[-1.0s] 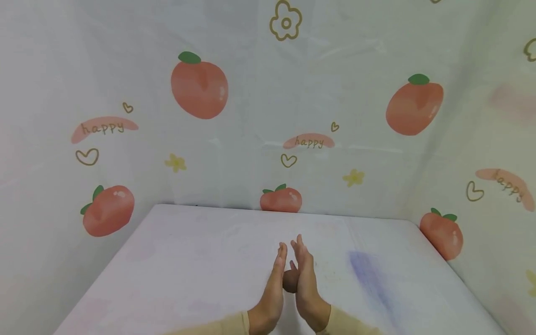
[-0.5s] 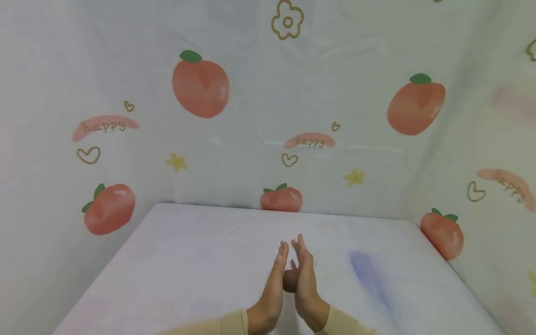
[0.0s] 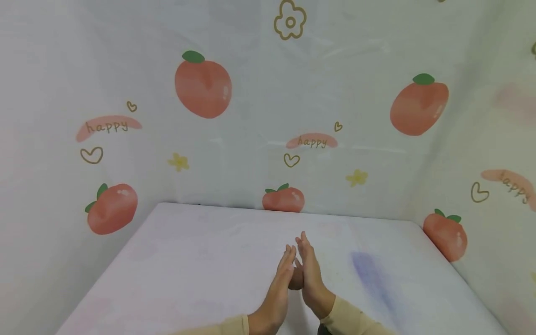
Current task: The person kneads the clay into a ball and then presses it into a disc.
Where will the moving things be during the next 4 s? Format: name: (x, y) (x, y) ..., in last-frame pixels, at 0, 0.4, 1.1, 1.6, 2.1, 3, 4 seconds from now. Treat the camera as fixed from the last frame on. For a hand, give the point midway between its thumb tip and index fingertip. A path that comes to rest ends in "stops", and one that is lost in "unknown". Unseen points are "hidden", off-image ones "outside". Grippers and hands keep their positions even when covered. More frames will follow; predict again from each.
brown clay ball: (296, 278) (287, 281) (283, 277) (284, 277) (282, 279) (301, 272) hidden
left hand: (288, 250) (278, 245) (277, 240) (275, 237) (277, 240) (260, 279) (259, 284)

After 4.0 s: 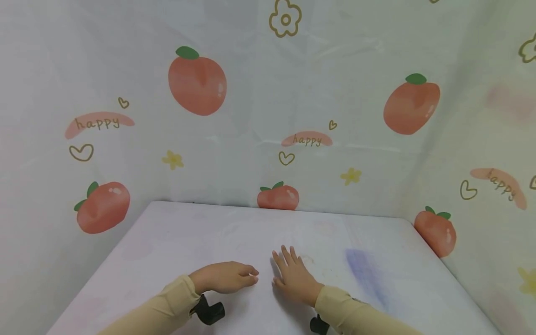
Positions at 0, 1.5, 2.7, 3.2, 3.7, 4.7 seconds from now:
left hand: (254, 282) (258, 276) (258, 272) stops

